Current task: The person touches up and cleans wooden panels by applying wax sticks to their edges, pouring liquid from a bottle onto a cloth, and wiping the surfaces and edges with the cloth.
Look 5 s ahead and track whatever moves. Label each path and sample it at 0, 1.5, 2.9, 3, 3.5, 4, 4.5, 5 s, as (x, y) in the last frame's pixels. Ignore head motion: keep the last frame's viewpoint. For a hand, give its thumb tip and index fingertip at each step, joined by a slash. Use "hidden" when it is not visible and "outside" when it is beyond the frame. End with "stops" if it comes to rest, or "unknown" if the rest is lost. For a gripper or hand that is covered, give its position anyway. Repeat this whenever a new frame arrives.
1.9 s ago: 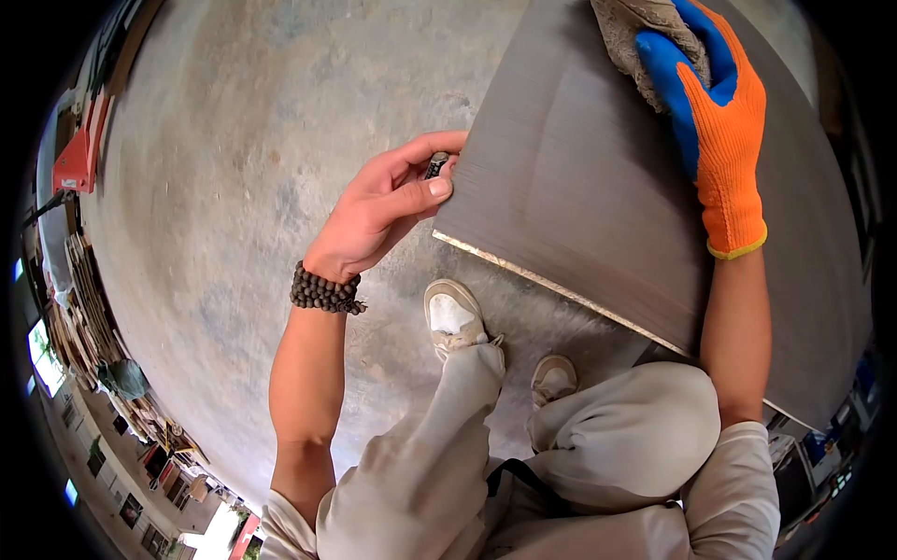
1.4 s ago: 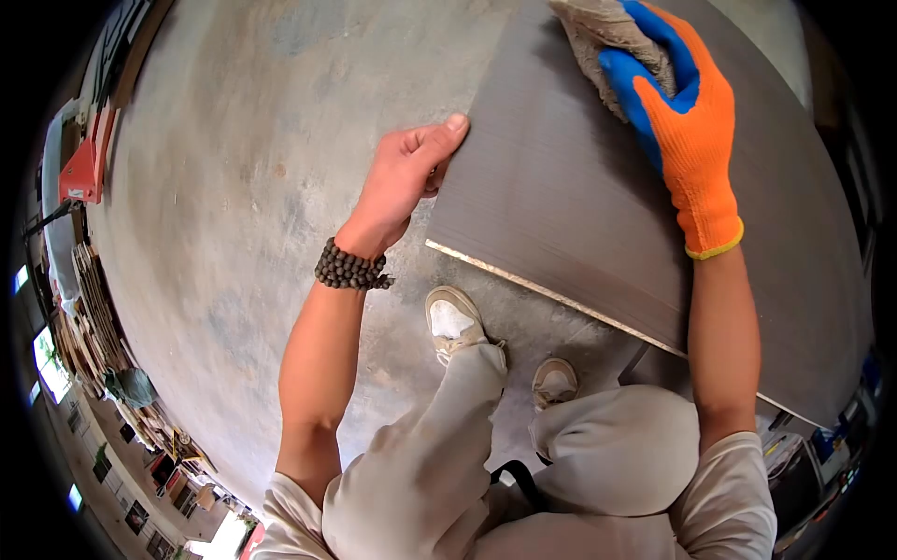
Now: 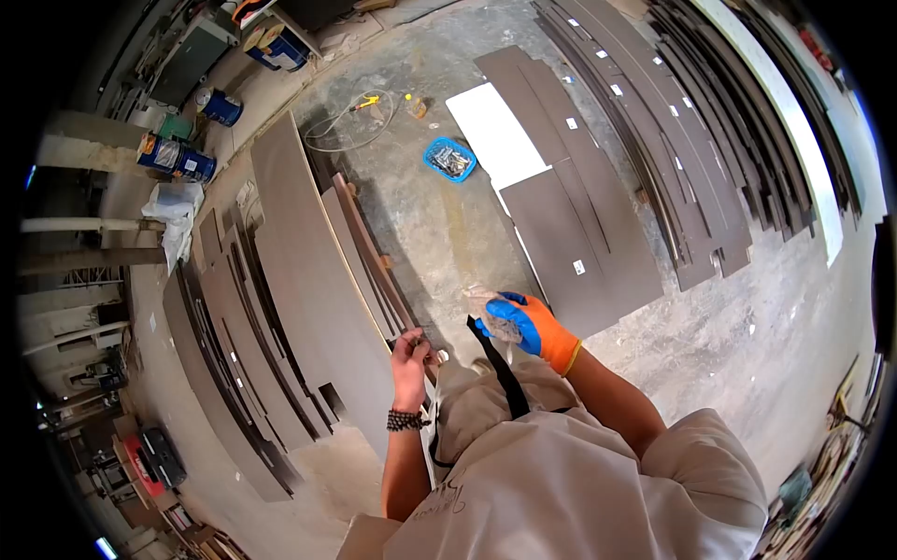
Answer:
beige wiping cloth: (491, 314) (542, 191) (521, 137) (520, 134) (599, 266) (578, 273) (500, 145) (463, 133)
plastic bottle with yellow cap: (415, 105) (415, 105) (415, 105) (415, 105) (415, 105) (415, 105) (416, 106) (431, 134)
left hand: (424, 342)/(422, 332) (481, 163)/(486, 160) (498, 181)/(507, 175) (500, 180)/(509, 174) (503, 179)/(513, 175) (499, 170)/(506, 166) (418, 106)/(409, 102) (428, 134)/(421, 124)
right hand: (493, 304)/(483, 305) (539, 192)/(547, 193) (504, 135)/(508, 133) (510, 141)/(515, 138) (597, 267)/(602, 270) (585, 272)/(581, 273) (503, 139)/(504, 138) (471, 128)/(462, 127)

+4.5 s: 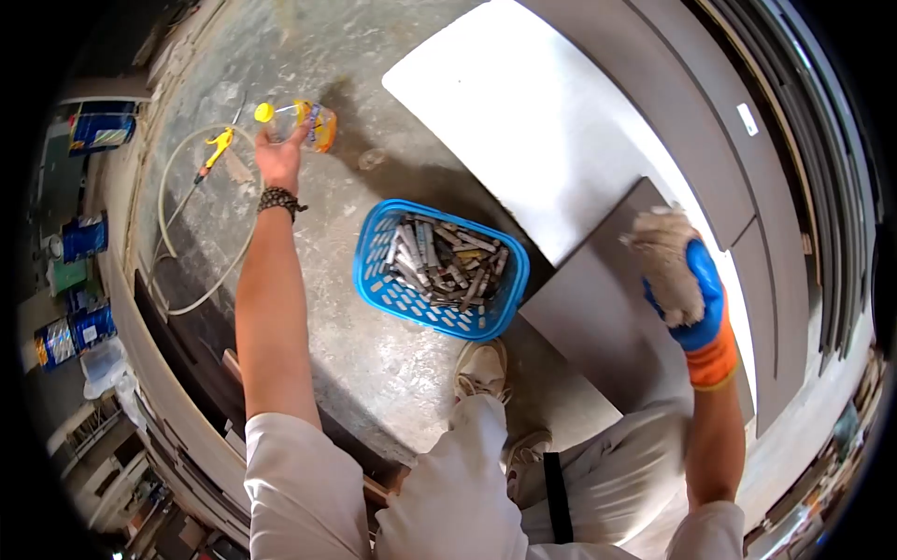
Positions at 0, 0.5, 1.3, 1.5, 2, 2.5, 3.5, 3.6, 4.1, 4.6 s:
beige wiping cloth: (667, 263) (521, 243) (534, 330) (538, 337) (604, 261) (644, 200) (645, 413) (667, 441) (706, 465) (754, 389)
plastic bottle with yellow cap: (301, 125) (379, 334) (479, 418) (471, 418) (407, 365) (304, 300) (315, 301) stops
left hand: (306, 123)/(281, 121) (366, 367)/(302, 283) (501, 419)/(482, 363) (492, 420)/(472, 364) (424, 394)/(372, 347) (310, 315)/(277, 304) (682, 348)/(709, 340) (697, 360)/(721, 354) (697, 374)/(718, 361) (695, 376)/(711, 367)
right hand: (685, 250)/(665, 220) (562, 219)/(501, 204) (550, 319)/(525, 301) (548, 330)/(522, 316) (619, 276)/(620, 247) (614, 241)/(623, 213) (623, 433)/(647, 419) (650, 453)/(668, 447) (701, 472)/(708, 469) (749, 400)/(759, 393)

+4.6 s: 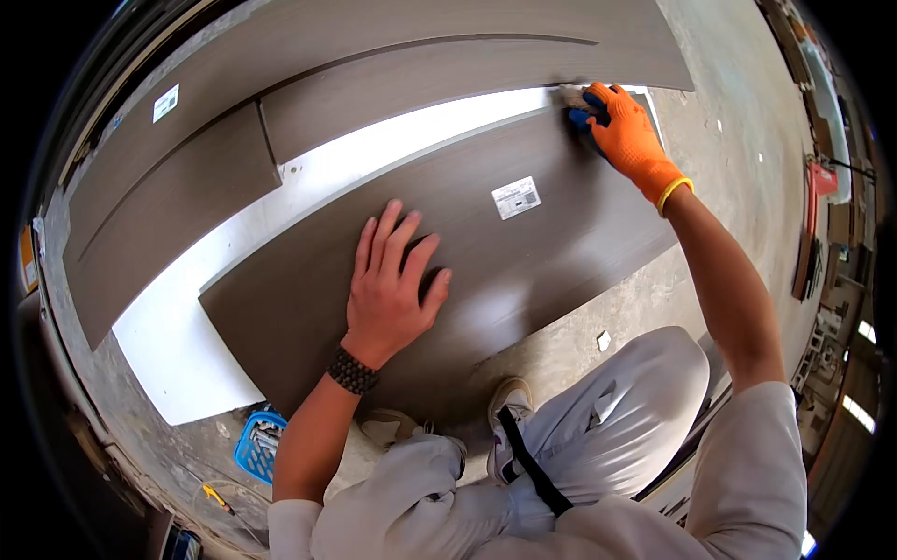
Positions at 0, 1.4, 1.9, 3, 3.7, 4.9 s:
beige wiping cloth: (576, 101) (718, 517) outside outside outside outside
short gray-brown wooden panel with label: (442, 259) (582, 174) (759, 357) (563, 552) outside outside
left hand: (439, 272)/(435, 240) (603, 206)/(558, 126) (787, 449)/(798, 414) outside (533, 559)/(563, 557) outside
right hand: (591, 117)/(589, 93) (725, 516)/(718, 508) outside outside outside outside

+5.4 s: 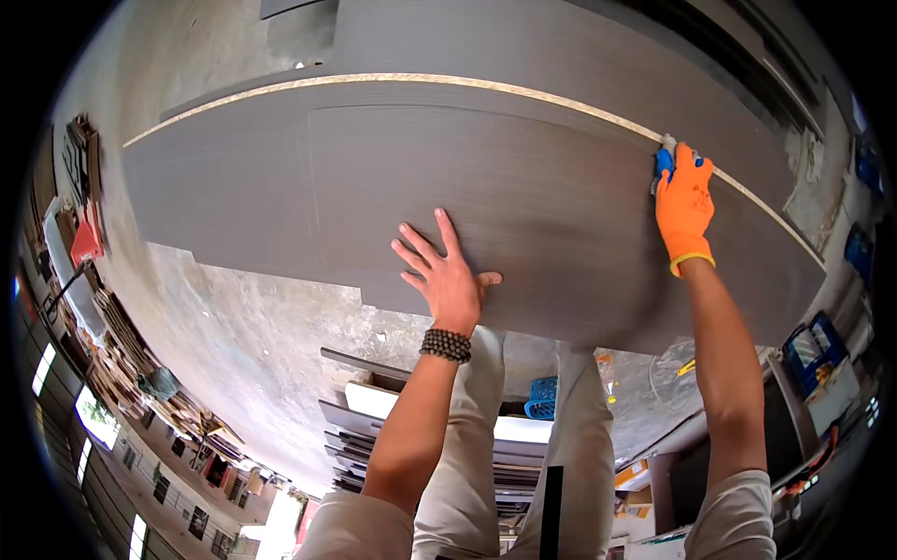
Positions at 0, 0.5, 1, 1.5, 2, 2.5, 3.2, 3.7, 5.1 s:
beige wiping cloth: (664, 154) (299, 138) (309, 189) (360, 270) (549, 281) (702, 309) (706, 301) (709, 295) (779, 191)
short gray-brown wooden panel with label: (484, 203) (497, 201) (503, 197) (502, 178) (587, 240) (637, 239) (637, 258) (628, 279) (641, 115)
left hand: (503, 279)/(442, 216) (482, 257)/(460, 217) (494, 258)/(469, 215) (491, 258)/(448, 221) (498, 368)/(500, 353) (606, 275)/(618, 212) (644, 170)/(632, 159) (619, 245)/(629, 221) (534, 35)/outside
right hand: (655, 174)/(668, 148) (322, 180)/(304, 164) (333, 232)/(312, 216) (363, 276)/(348, 274) (569, 314)/(565, 295) (690, 313)/(712, 307) (741, 241)/(760, 230) (698, 307)/(722, 289) (774, 190)/(791, 187)

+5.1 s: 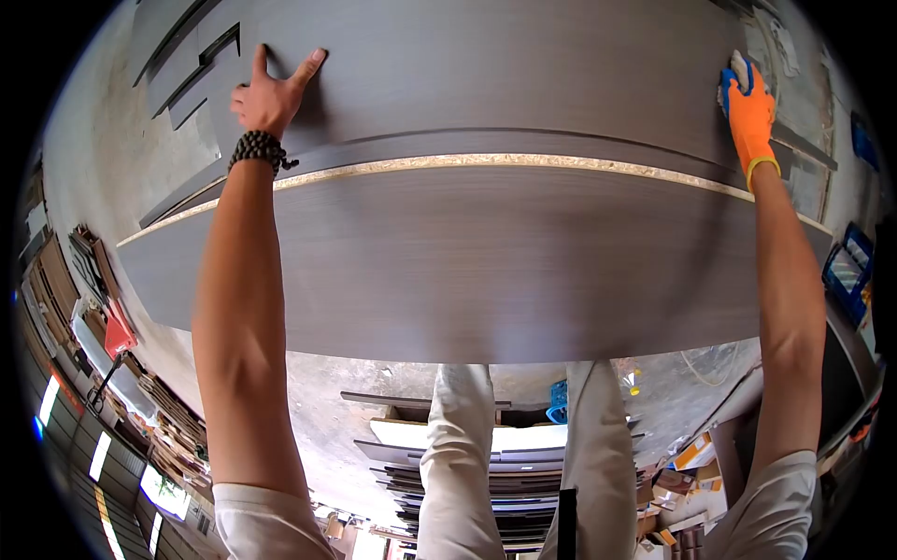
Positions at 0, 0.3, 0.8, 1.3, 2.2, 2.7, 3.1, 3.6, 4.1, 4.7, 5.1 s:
beige wiping cloth: (737, 73) (736, 87) (732, 92) (713, 344) (516, 453) (529, 461) (490, 434) (563, 344) (340, 52) (337, 54) (323, 56)
short gray-brown wooden panel with label: (505, 63) (496, 89) (507, 91) (349, 67) stops
small gray wax stick: hidden hidden hidden hidden hidden hidden (602, 440) (281, 251) (263, 208) (267, 211) (259, 223)
left hand: (326, 59)/(259, 53) (311, 98)/(255, 83) (292, 149)/(254, 129) (346, 111)/(339, 57) (592, 427)/(597, 422) (589, 399)/(598, 396) (601, 442)/(603, 438) (289, 251)/(287, 238) (265, 204)/(261, 199) (270, 198)/(268, 203) (262, 206)/(266, 197)
right hand: (730, 73)/(750, 62) (728, 91)/(747, 77) (721, 96)/(747, 84) (710, 344)/(724, 335) (517, 456)/(524, 442) (526, 466)/(534, 455) (494, 434)/(502, 425) (567, 340)/(592, 312) (344, 72)/(327, 29) (339, 82)/(324, 35) (330, 72)/(317, 35)

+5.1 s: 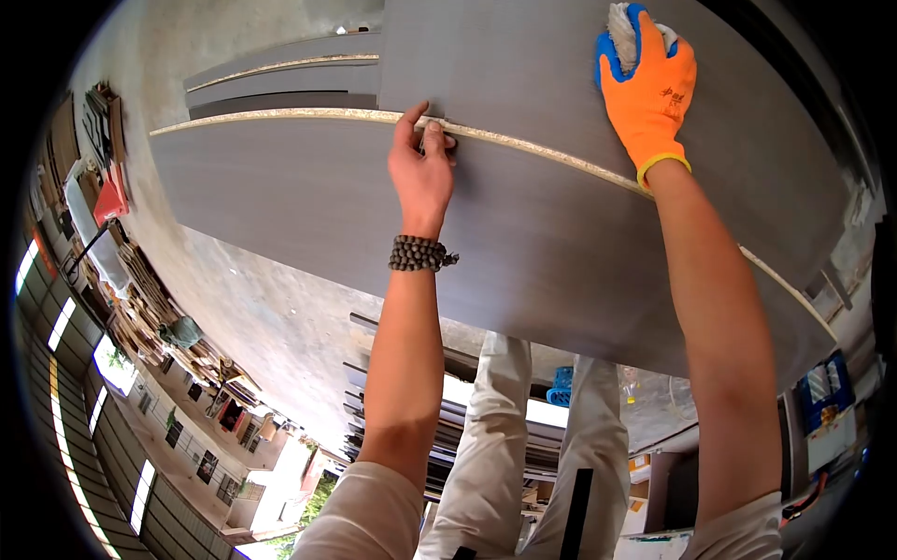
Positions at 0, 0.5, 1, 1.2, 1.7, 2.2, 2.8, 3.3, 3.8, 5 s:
beige wiping cloth: (628, 35) outside outside outside outside outside outside (616, 42) (603, 345) (462, 418)
small gray wax stick: (421, 140) (434, 94) (451, 46) hidden hidden hidden (399, 69) hidden hidden hidden
left hand: (439, 124)/(440, 114) (439, 74)/(430, 56) (457, 56)/(448, 35) (495, 62)/(499, 49) (457, 38)/(438, 38) (444, 35)/(436, 33) (421, 57)/(430, 60) (467, 247)/(468, 261) (522, 294)/(509, 307) (541, 427)/(544, 424)
right hand: (621, 52)/(641, 16) outside outside outside outside outside outside (619, 35)/(646, 5) (599, 349)/(623, 326) (462, 422)/(457, 419)

